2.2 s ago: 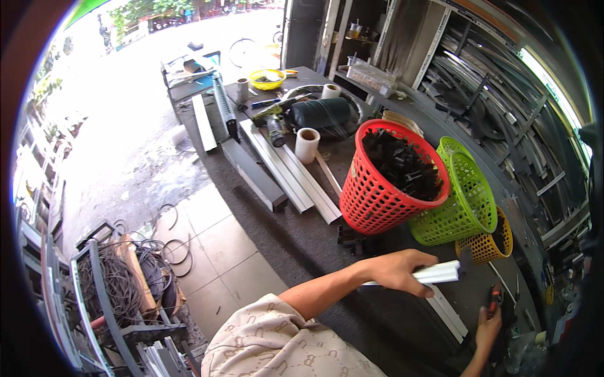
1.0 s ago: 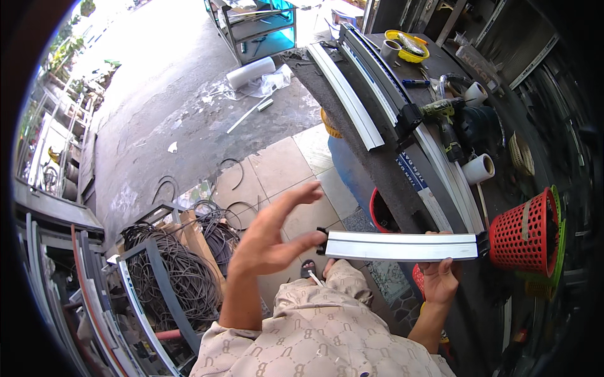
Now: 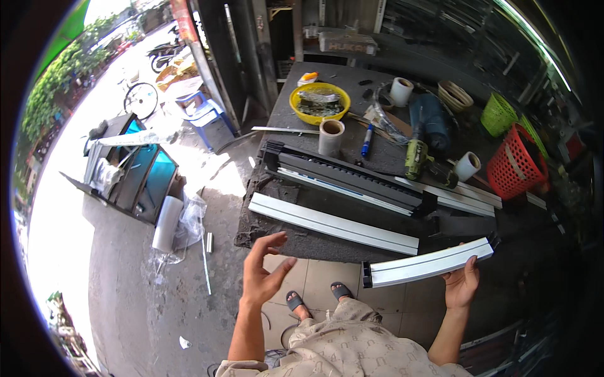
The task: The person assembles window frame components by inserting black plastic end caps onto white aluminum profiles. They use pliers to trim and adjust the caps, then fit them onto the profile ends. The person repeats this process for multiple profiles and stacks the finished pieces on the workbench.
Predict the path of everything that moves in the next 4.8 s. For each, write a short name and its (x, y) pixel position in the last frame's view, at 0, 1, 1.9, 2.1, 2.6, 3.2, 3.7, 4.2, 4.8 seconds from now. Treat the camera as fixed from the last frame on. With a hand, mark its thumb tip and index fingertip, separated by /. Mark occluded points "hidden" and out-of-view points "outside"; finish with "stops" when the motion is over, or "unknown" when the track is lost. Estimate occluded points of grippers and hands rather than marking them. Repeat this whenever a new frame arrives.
short white aluminum profile with black end caps: (429, 265) (390, 310) (381, 279) (380, 277) (390, 266) (397, 281) (404, 271) (398, 263) (380, 248)
wide black and silver frame assembly: (344, 179) (344, 179) (360, 205) (358, 202) (357, 191) (349, 203) (360, 190) (361, 194) (361, 121)
left hand: (297, 260)/(284, 234) (367, 215)/(372, 190) (352, 243)/(386, 184) (353, 242)/(385, 181) (364, 228)/(388, 176) (395, 196)/(375, 201) (396, 187)/(403, 170) (330, 210)/(337, 211) (379, 140)/(337, 120)
right hand: (474, 256)/(461, 241) (429, 276)/(424, 271) (431, 246)/(440, 227) (431, 238)/(437, 218) (427, 218)/(428, 204) (424, 217)/(426, 205) (421, 204)/(417, 192) (409, 199)/(410, 195) (428, 186)/(433, 167)

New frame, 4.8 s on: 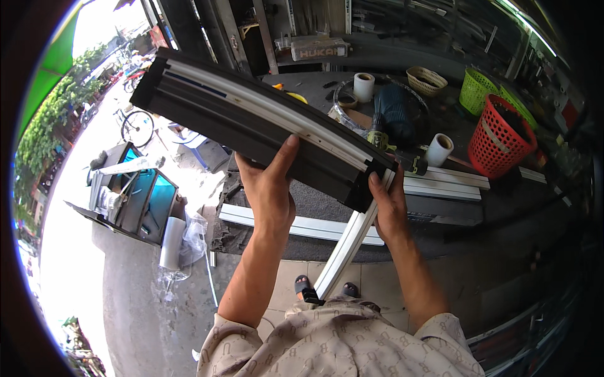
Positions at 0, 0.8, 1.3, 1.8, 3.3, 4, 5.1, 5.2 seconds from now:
short white aluminum profile with black end caps: (346, 245) (302, 198) (287, 197) stops
wide black and silver frame assembly: (269, 124) (412, 108) (360, 117) (365, 130) (387, 109) (381, 109) (368, 123) (366, 124)
long white aluminum profile: (302, 227) (302, 227) (302, 227) (302, 227) (199, 104) (218, 102) (203, 117) (204, 114)
left hand: (292, 138)/(263, 128) (365, 181)/(368, 141) (327, 195)/(313, 146) (234, 229)/(228, 208) (143, 40)/(168, 26) (164, 31)/(189, 15) (148, 60)/(187, 49) (150, 60)/(192, 48)
right hand: (373, 175)/(383, 155) (351, 196)/(379, 165) (336, 176)/(400, 155) (343, 178)/(406, 159) (336, 183)/(399, 162) stops

